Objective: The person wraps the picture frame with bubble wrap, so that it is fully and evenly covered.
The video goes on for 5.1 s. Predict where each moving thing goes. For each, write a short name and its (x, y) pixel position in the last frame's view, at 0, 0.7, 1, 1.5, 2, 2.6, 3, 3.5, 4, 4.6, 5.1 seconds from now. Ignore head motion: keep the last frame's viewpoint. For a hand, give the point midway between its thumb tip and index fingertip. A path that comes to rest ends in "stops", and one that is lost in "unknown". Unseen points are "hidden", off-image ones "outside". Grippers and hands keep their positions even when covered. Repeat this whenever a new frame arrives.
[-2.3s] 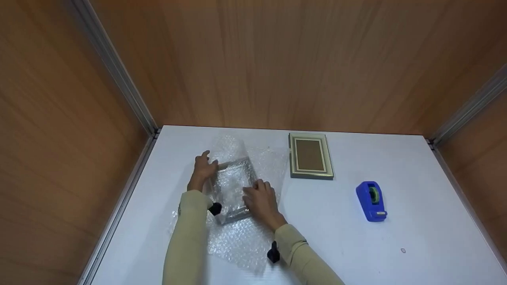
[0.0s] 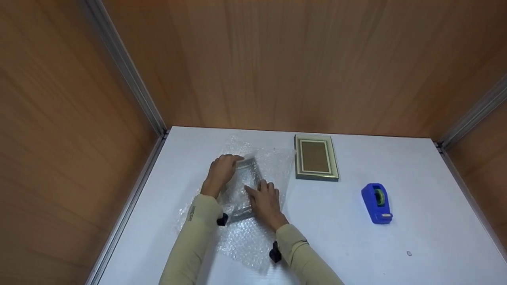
left hand: (236, 161) (235, 177) (235, 180) (237, 181) (238, 186) (238, 187) (237, 186) stops
right hand: (243, 190) (243, 190) (244, 190) (244, 190) (243, 190) (245, 189) (243, 189) (243, 190) (244, 190) (246, 193) (262, 196)

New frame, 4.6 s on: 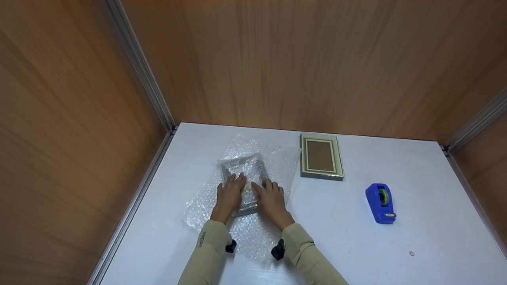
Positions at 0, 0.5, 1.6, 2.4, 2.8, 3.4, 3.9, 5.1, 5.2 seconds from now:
right hand: (251, 189) (267, 191) (330, 196) (373, 205) (386, 212) (387, 211) (385, 211) (391, 212) (392, 213)

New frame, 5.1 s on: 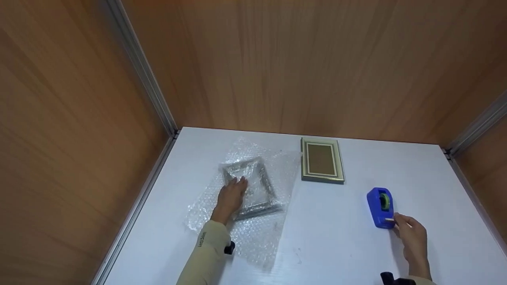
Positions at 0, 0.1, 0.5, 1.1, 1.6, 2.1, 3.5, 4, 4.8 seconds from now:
strip of clear tape: hidden hidden (389, 221) (390, 224) (390, 226) (390, 229) (296, 194) (280, 190) (260, 188)
right hand: (392, 216) (394, 216) (388, 223) (388, 229) (387, 231) (388, 232) (293, 195) (277, 190) (257, 188)

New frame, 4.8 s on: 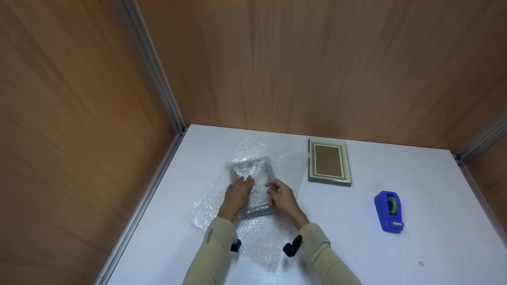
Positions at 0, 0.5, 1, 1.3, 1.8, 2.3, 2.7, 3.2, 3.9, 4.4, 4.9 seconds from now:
strip of clear tape: (267, 188) (255, 184) (252, 185) (254, 184) (254, 185) (255, 186) (256, 185) hidden hidden hidden hidden
right hand: (264, 188) (252, 186) (249, 185) (250, 185) (250, 187) (254, 191) (257, 187) (253, 192) (251, 192) stops

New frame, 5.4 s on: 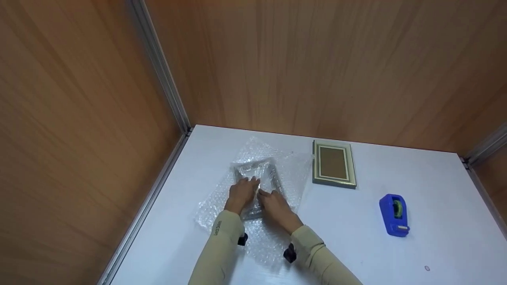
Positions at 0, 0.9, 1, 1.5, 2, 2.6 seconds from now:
left hand: (253, 183) (253, 183) (253, 183) (252, 184) (243, 178) (232, 184)
right hand: (257, 199) (257, 201) (257, 201) (258, 201) (266, 194) (276, 192)

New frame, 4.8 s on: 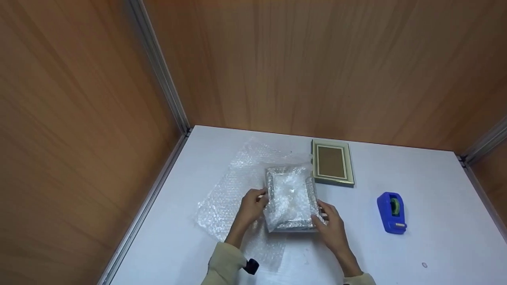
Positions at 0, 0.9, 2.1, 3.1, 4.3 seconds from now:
bubble-wrapped picture frame: hidden (322, 216) (339, 229) stops

